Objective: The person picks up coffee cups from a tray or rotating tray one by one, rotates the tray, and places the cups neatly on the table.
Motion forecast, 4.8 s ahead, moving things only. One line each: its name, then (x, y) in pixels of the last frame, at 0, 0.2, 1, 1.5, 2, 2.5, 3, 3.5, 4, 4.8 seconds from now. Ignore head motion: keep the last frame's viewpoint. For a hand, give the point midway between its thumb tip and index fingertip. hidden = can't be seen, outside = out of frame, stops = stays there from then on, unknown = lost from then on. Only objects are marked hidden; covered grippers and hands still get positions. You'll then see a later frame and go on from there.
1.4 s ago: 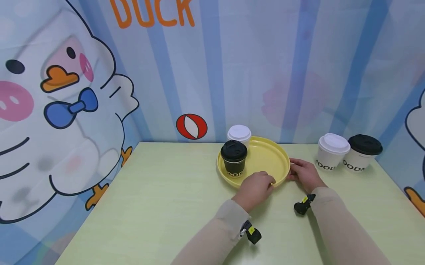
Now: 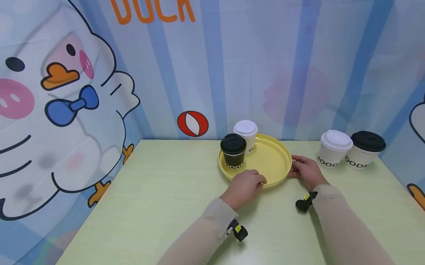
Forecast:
left hand: (259, 180) (258, 180) (249, 180) (246, 180) (263, 173) (271, 178) (267, 179) (262, 181) (258, 181) (249, 180)

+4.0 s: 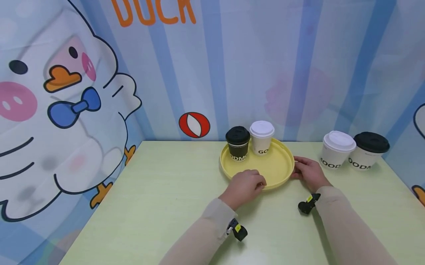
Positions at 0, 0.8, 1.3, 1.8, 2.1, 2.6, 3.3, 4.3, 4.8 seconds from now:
left hand: (260, 182) (251, 181) (246, 181) (227, 152) (224, 153) (227, 159) stops
right hand: (286, 157) (286, 157) (286, 158) (286, 158) (286, 157) (287, 157) (288, 155) (271, 127) (267, 133)

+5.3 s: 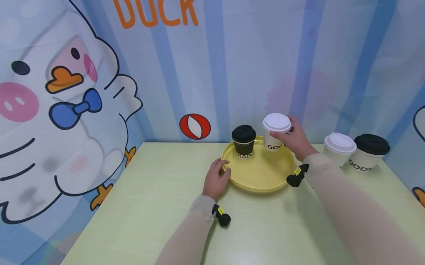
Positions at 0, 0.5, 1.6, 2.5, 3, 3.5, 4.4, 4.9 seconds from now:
white coffee cup with white lid: (276, 132) (306, 115) (395, 160) (390, 175) stops
right hand: (274, 124) (302, 106) (389, 145) (386, 164) (388, 165) (391, 164) (357, 121) (316, 130)

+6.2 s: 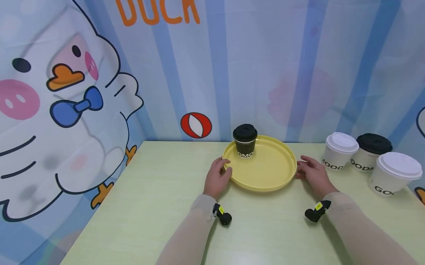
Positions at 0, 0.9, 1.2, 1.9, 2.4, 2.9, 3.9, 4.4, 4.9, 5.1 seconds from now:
left hand: (229, 162) (229, 162) (230, 161) (237, 154) (275, 181) (271, 183) (262, 184) (258, 185) (255, 184) (253, 184)

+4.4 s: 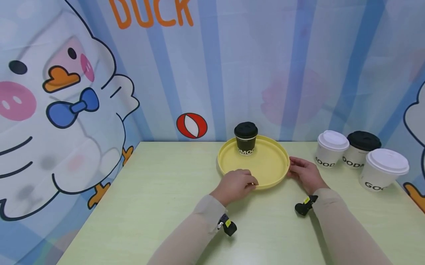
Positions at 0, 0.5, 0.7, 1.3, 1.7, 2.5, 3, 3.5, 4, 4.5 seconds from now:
left hand: (252, 183) (249, 183) (248, 182) (245, 182) (258, 179) (270, 180) (266, 181) (261, 182) (257, 182) (251, 182)

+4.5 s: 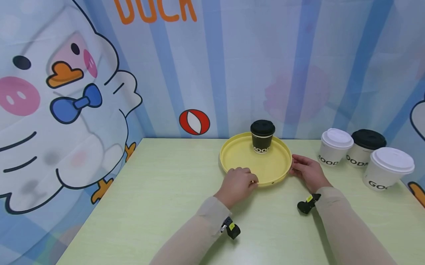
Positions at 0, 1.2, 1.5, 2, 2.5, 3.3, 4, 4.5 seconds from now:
black coffee cup with black lid: (262, 136) (262, 136) (262, 136) (262, 136) (262, 136) (262, 136) (254, 137) (258, 127)
left hand: (254, 180) (241, 175) (228, 152) (222, 151) stops
right hand: (285, 157) (285, 158) (286, 158) (285, 157) (286, 157) (268, 113) (258, 131) (265, 121)

